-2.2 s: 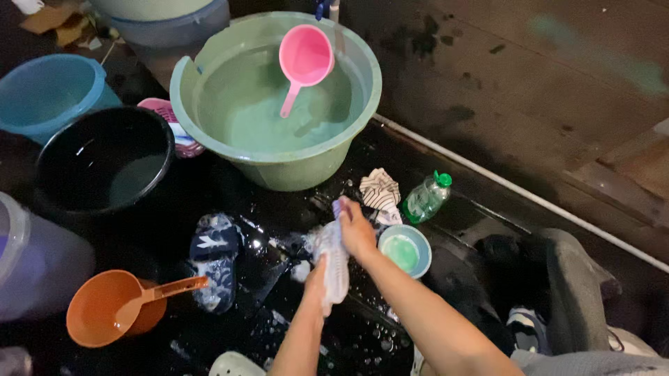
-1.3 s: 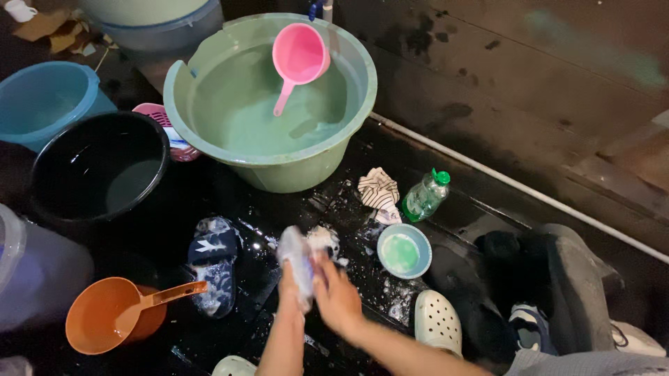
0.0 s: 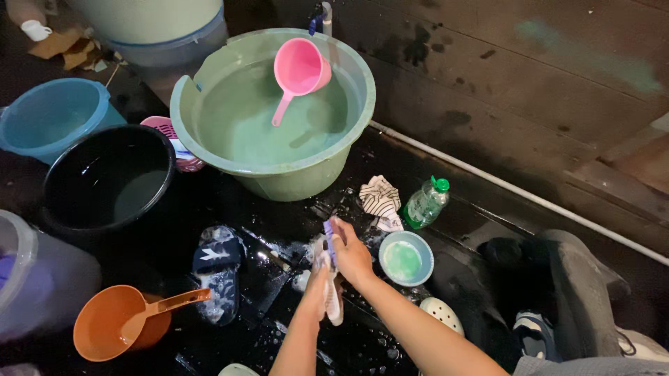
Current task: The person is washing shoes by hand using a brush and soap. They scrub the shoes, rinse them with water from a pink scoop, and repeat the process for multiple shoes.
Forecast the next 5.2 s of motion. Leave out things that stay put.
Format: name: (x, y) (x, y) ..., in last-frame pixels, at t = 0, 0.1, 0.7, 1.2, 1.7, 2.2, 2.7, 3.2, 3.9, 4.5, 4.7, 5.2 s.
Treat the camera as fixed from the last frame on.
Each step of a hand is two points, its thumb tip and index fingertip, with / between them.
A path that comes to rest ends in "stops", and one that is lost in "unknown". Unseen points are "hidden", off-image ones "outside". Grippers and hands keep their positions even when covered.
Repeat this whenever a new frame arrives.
small white and tan sandal: (330, 284) (326, 282) (315, 275) (317, 281) (305, 287) (306, 282) (307, 285) (308, 288) (304, 286) (301, 285) (303, 286) (307, 289)
scrub brush with purple bristles: (330, 240) (323, 247) (323, 253) (329, 248) (335, 300) (314, 296) (303, 287) (304, 282) (310, 284) (311, 285) (322, 250) (326, 272)
left hand: (322, 256)/(321, 246) (314, 256)/(310, 243) (308, 258)/(304, 238) (298, 258)/(317, 254) (284, 281)/(287, 297) (298, 276)/(311, 272) (294, 280)/(310, 272) (295, 283)/(311, 276) (290, 278)/(306, 270) (289, 275)/(304, 267) (287, 266)/(300, 257) (296, 269)/(296, 266)
right hand: (335, 237)/(337, 221) (328, 247)/(331, 226) (328, 250)/(329, 238) (329, 231)/(324, 221) (335, 291)/(334, 277) (312, 309)/(314, 284) (303, 303)/(300, 282) (304, 297)/(307, 275) (311, 290)/(321, 268) (312, 295)/(323, 272) (325, 245)/(335, 231) (328, 275)/(327, 260)

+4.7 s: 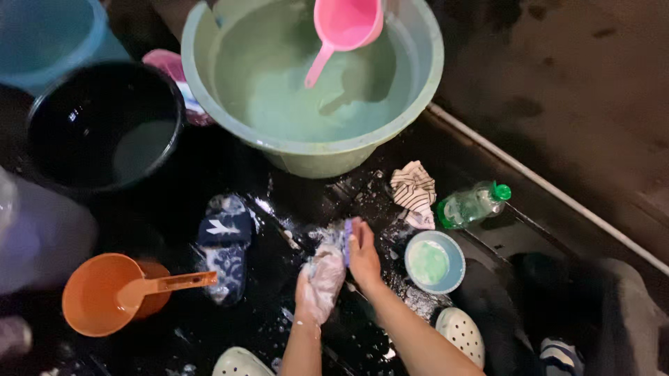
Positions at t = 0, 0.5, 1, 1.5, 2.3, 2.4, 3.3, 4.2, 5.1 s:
small white and tan sandal: (325, 280) (328, 282) (316, 288) (291, 294) (289, 284) (273, 295) (289, 280) (281, 297) (341, 291)
scrub brush with purple bristles: (348, 242) (353, 269) (348, 258) (318, 291) (319, 268) (288, 289) (332, 263) (298, 290) (364, 281)
left hand: (309, 256)/(324, 248) (319, 261)/(318, 255) (304, 291)/(305, 279) (293, 286)/(291, 278) (282, 282)/(281, 278) (281, 283)/(281, 279) (273, 283)/(274, 282) (286, 282)/(287, 278) (348, 288)/(345, 259)
right hand: (352, 238)/(364, 222) (355, 274)/(354, 256) (354, 271)/(354, 250) (316, 290)/(315, 287) (328, 265)/(324, 259) (297, 291)/(288, 275) (338, 262)/(333, 254) (309, 282)/(299, 276) (376, 286)/(350, 256)

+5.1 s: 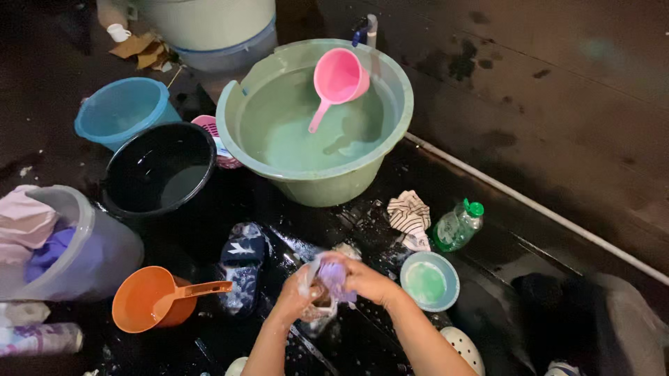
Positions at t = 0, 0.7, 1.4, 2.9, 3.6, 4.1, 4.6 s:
small white and tan sandal: (318, 290) (314, 280) (317, 277) (303, 287) (312, 292) stops
scrub brush with purple bristles: (334, 279) (326, 260) (345, 261) (329, 313) (330, 321) (325, 314) (321, 305)
left hand: (323, 287)/(323, 264) (318, 274)/(319, 257) (317, 275)/(318, 255) (280, 269)/(277, 264) (287, 270)/(279, 268) stops
right hand: (344, 284)/(323, 257) (334, 258)/(332, 243) (358, 266)/(352, 244) (329, 336)/(326, 310) (328, 338)/(324, 312) (326, 335)/(323, 312) (323, 327)/(319, 306)

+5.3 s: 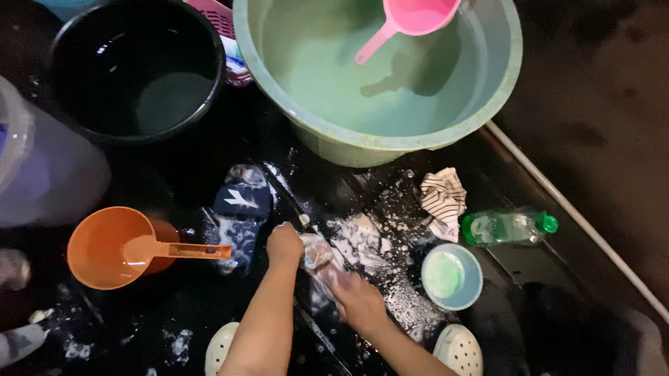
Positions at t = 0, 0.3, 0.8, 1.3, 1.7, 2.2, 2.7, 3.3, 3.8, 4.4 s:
small white and tan sandal: (321, 261) (325, 268) (324, 268) (349, 279) (342, 271) (337, 268) (340, 268) (341, 269) (342, 271) (349, 291)
scrub brush with purple bristles: (334, 279) (348, 303) (337, 292) (340, 339) (377, 297) (364, 275) (365, 280) (371, 295) (370, 294) (401, 259)
left hand: (294, 235)/(290, 232) (294, 235)/(289, 232) (295, 235)/(294, 234) (350, 265)/(336, 240) (343, 279)/(325, 256) (344, 276)/(327, 258) (343, 277)/(328, 256) (344, 277)/(324, 257) (342, 277)/(328, 252) (359, 310)/(340, 268)
right hand: (337, 302)/(333, 280) (344, 323)/(343, 301) (331, 309)/(336, 297) (339, 344)/(340, 313) (370, 320)/(375, 290) (356, 296)/(358, 270) (359, 302)/(359, 275) (362, 318)/(363, 289) (363, 317)/(366, 290) (402, 266)/(400, 248)

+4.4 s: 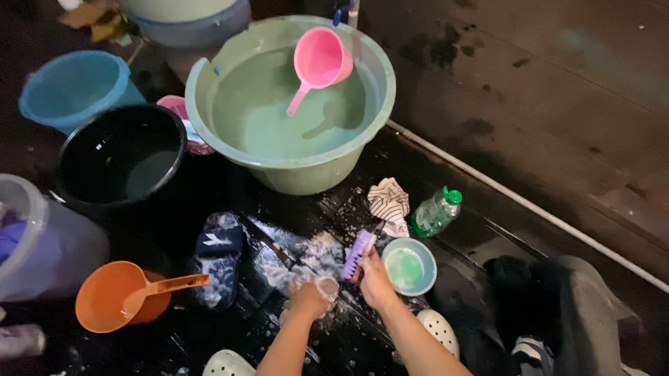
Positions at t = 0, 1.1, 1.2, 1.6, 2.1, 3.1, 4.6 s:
small white and tan sandal: (319, 291) (310, 278) (295, 279) (307, 286) (309, 291) (307, 293) (296, 288)
scrub brush with purple bristles: (359, 256) (329, 257) (293, 271) (305, 267) (330, 278) (307, 285) (327, 292)
left hand: (329, 306)/(309, 274) (300, 279)/(305, 271) (300, 283)/(301, 263) (297, 282)/(303, 272) (304, 291)/(310, 281) (303, 300)/(304, 269) (271, 278)/(285, 272)
right hand: (360, 260)/(357, 247) (351, 270)/(341, 251) (317, 271)/(309, 263) (325, 285)/(320, 255) (338, 286)/(329, 257) (318, 288)/(311, 276) (323, 297)/(327, 282)

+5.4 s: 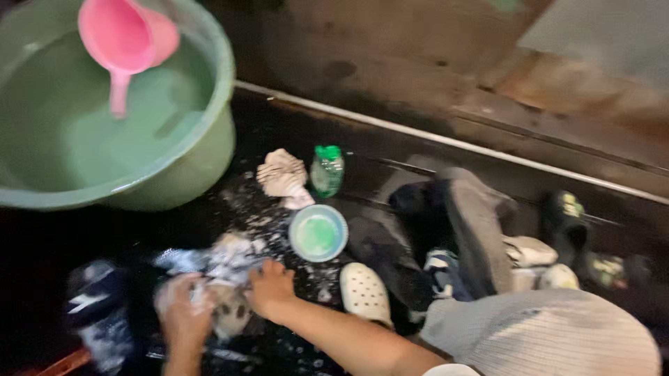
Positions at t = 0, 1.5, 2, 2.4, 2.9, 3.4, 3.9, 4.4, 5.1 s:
small white and tan sandal: (186, 296) (189, 281) (171, 291) (161, 287) stops
scrub brush with purple bristles: (254, 280) (286, 288) (286, 288) (286, 288) (286, 288) (286, 288) (286, 288) (286, 288) (272, 279)
pink water scoop: (125, 37) (125, 37) (125, 37) (125, 37) (130, 75) (109, 143) (128, 169) (156, 123) (164, 107)
small navy sneaker with white laces: (445, 275) (350, 221) (257, 244) (257, 244) (248, 245) (232, 270) (231, 266) (229, 253) (235, 284)
left hand: (209, 290)/(196, 278) (222, 313)/(213, 292) (203, 291)/(194, 277) (192, 268)/(187, 257) (225, 253)/(209, 229) (194, 247)/(205, 236) (190, 228)/(198, 224) (232, 284)/(213, 289) (181, 297)/(202, 291)
right hand: (247, 296)/(254, 277) (357, 187)/(344, 165) (203, 210)/(212, 219) (171, 77)/(180, 83) (159, 105)/(169, 105) (166, 160)/(162, 153) (182, 183)/(173, 165) (167, 156)/(178, 136) (277, 291)/(274, 271)

